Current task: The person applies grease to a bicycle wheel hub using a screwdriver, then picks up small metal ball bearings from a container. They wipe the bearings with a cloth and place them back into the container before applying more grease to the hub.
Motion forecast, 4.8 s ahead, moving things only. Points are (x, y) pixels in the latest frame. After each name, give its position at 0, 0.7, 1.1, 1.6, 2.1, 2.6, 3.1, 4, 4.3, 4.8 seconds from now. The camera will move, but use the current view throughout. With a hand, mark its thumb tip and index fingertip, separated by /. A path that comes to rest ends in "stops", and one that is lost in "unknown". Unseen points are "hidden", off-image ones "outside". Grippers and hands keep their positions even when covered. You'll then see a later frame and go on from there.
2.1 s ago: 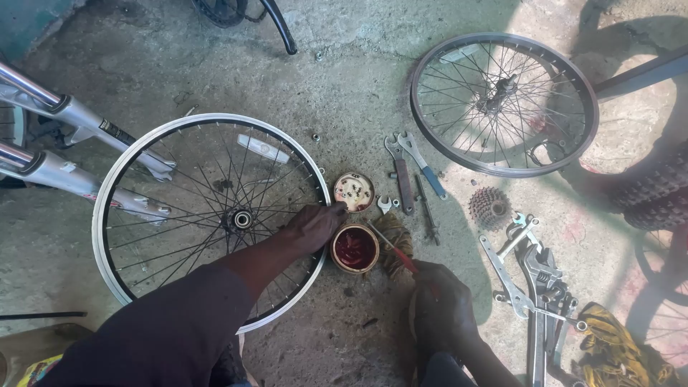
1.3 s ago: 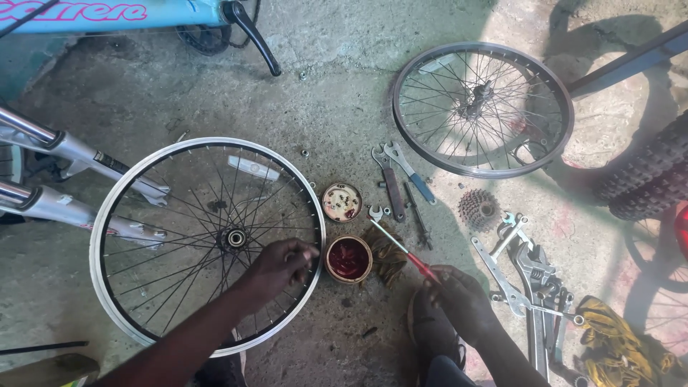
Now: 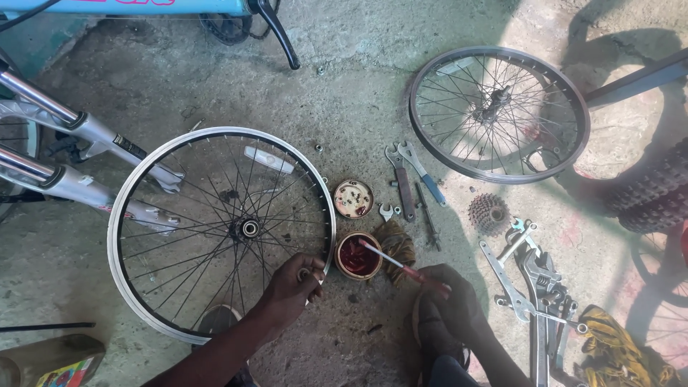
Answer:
red-handled screwdriver: (403, 267) (445, 265) (459, 257) (478, 280) (499, 253) (453, 229) stops
open jar of red grease: (358, 256) (358, 256) (358, 256) (358, 256) (361, 253) (362, 262) (367, 292) (405, 268) (406, 266) (302, 291)
dirty yellow-brown rag: (396, 249) (396, 249) (396, 249) (396, 249) (396, 249) (397, 248) (558, 320) (554, 340) (554, 340) hidden
left hand: (319, 279)/(322, 270) (316, 281)/(320, 271) (317, 283)/(321, 276) (312, 278)/(320, 275) (348, 294)/(349, 228) (356, 285)/(355, 239) (365, 316)/(366, 272) (321, 302)/(323, 306) (327, 303)/(326, 306) (306, 283)/(306, 286)
right hand: (426, 289)/(422, 278) (470, 279)/(465, 271) (472, 285)/(472, 275) (501, 288)/(489, 281) (494, 276)/(505, 277) (398, 270)/(399, 239) (541, 314)/(560, 318) (411, 286)/(437, 238) (415, 282)/(448, 234) (390, 217)/(383, 205)

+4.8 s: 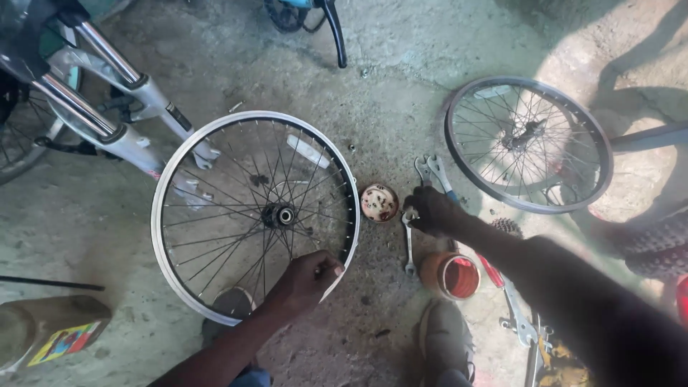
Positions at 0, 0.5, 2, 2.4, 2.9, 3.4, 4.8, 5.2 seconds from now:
left hand: (335, 275)/(335, 277) (332, 267)/(334, 271) (346, 238)/(345, 235) (364, 245)/(353, 222) (355, 244)/(351, 220) (346, 246)/(344, 230) (258, 189)/(264, 183) (242, 188)/(248, 183)
right hand: (414, 223)/(409, 211) (385, 210)/(399, 205) (387, 220)/(370, 217) (365, 233)/(351, 224) (363, 238)/(352, 229) (361, 242)/(358, 220) (331, 251)/(319, 224) (299, 248)/(287, 215)

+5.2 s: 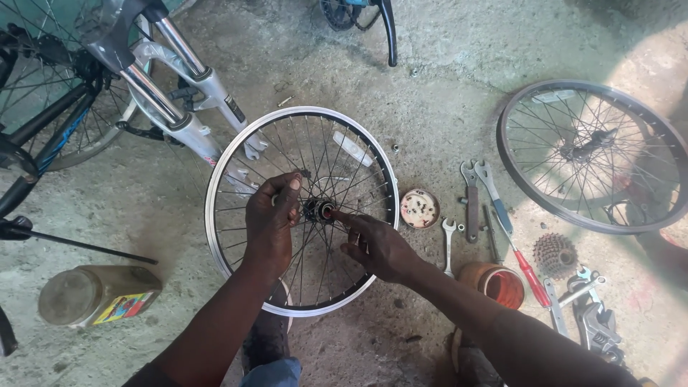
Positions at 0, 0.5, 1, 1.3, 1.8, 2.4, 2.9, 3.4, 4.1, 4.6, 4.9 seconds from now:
left hand: (294, 183)/(299, 179) (298, 182)/(303, 182) (302, 182)/(305, 182) (304, 184)/(308, 183) (327, 207)/(340, 198) (345, 221)/(360, 209) (340, 221)/(356, 208) (351, 221)/(362, 216) (342, 216)/(356, 211) (340, 231)/(338, 212) (293, 196)/(291, 187)
right hand: (343, 245)/(333, 213) (339, 250)/(328, 217) (330, 258)/(326, 216) (322, 264)/(322, 218) (367, 239)/(362, 211) (364, 242)/(361, 210) (353, 258)/(350, 219) (369, 241)/(362, 218) (369, 246)/(364, 221) (375, 238)/(371, 214) (341, 260)/(336, 218)

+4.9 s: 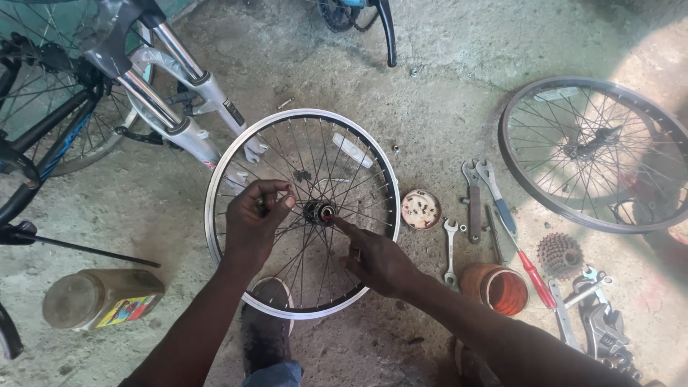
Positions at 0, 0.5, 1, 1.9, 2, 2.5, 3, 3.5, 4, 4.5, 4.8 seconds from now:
dirty yellow-brown rag: hidden hidden hidden hidden hidden hidden outside (620, 360) outside outside (652, 136)
left hand: (293, 199)/(291, 189) (305, 200)/(305, 193) (300, 198)/(302, 192) (351, 234)/(352, 230) (357, 237)/(356, 235) (372, 275)/(376, 277) (546, 307)/(544, 301) (556, 325)/(550, 327) (485, 231)/(493, 252) (399, 233)/(403, 246) (424, 220)/(429, 212)
right hand: (342, 262)/(337, 220) (315, 268)/(326, 217) (324, 243)/(323, 217) (357, 241)/(358, 232) (361, 241)/(362, 234) (412, 221)/(424, 218) (668, 282)/(654, 258) (633, 352)/(645, 354) outside outside (618, 158)/(632, 139)

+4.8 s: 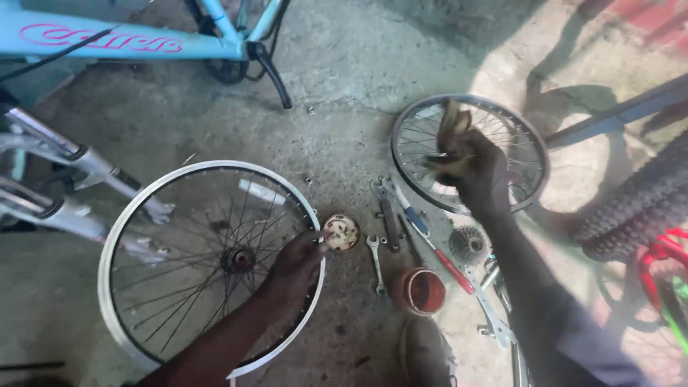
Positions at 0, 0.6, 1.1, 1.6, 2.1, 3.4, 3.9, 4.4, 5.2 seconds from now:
dirty yellow-brown rag: (454, 145) (356, 272) (338, 277) (462, 184) (439, 210) (416, 215) stops
left hand: (320, 248)/(325, 239) (344, 256)/(350, 268) (317, 251)/(315, 251) (307, 280)/(310, 249) (312, 276)/(321, 279) (315, 294)/(319, 292) (311, 288)/(315, 286) (316, 302)/(316, 286) (313, 299)/(318, 296)
right hand: (445, 164)/(450, 148) (362, 218)/(366, 233) (348, 247)/(345, 234) (470, 184)/(475, 165) (424, 226)/(429, 214) (373, 205)/(371, 205) (446, 203)/(484, 165) (340, 286)/(330, 277) (346, 238)/(343, 232)

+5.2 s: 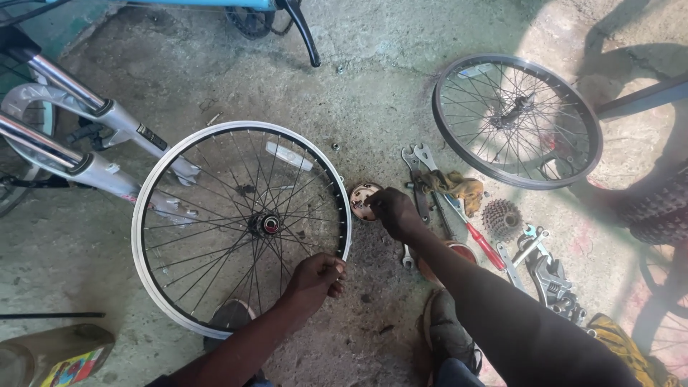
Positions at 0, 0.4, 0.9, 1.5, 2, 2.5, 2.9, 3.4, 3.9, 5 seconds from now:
round cream lid holding ball bearings: (367, 201) (367, 201) (365, 205) (371, 226) (367, 235) stops
right hand: (375, 211)/(372, 204) (355, 213)/(360, 206) (384, 198)/(390, 194) (382, 249)/(381, 252) (381, 233)/(379, 225) (378, 232)/(373, 230) (376, 236)/(376, 234) (375, 237)/(377, 233) (374, 241)/(372, 237) (389, 230)/(386, 227)

